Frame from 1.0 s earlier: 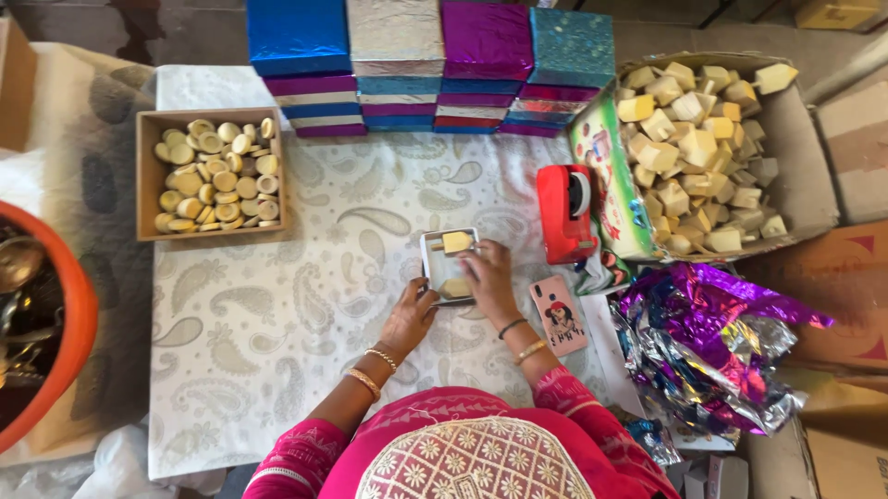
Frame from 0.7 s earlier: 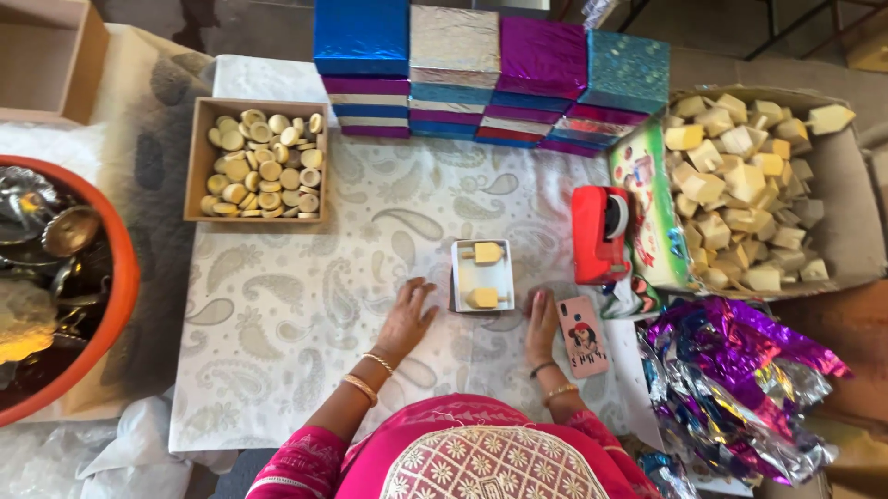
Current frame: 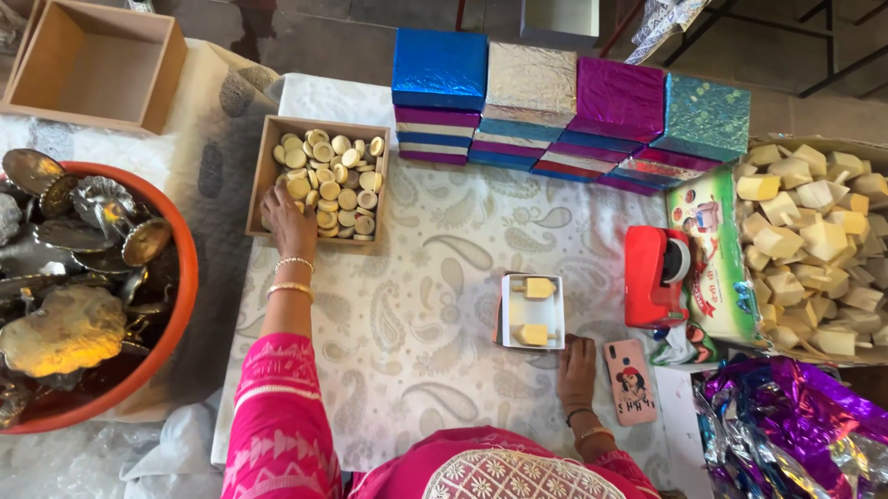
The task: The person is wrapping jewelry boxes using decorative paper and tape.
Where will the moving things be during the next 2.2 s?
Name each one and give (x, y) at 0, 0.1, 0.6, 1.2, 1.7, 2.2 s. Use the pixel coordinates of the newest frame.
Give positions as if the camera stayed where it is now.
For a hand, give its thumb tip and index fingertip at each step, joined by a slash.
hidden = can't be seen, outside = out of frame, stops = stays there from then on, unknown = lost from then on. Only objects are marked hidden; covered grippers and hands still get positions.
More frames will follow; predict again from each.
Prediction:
small round wooden discs: hidden hidden hidden (278, 184) (316, 178) (347, 210)
left hand: (310, 207)/(282, 178) (310, 200)/(278, 168) (289, 196)/(284, 172) (281, 186)/(283, 175) (344, 191)/(332, 184) (361, 210)/(355, 206)

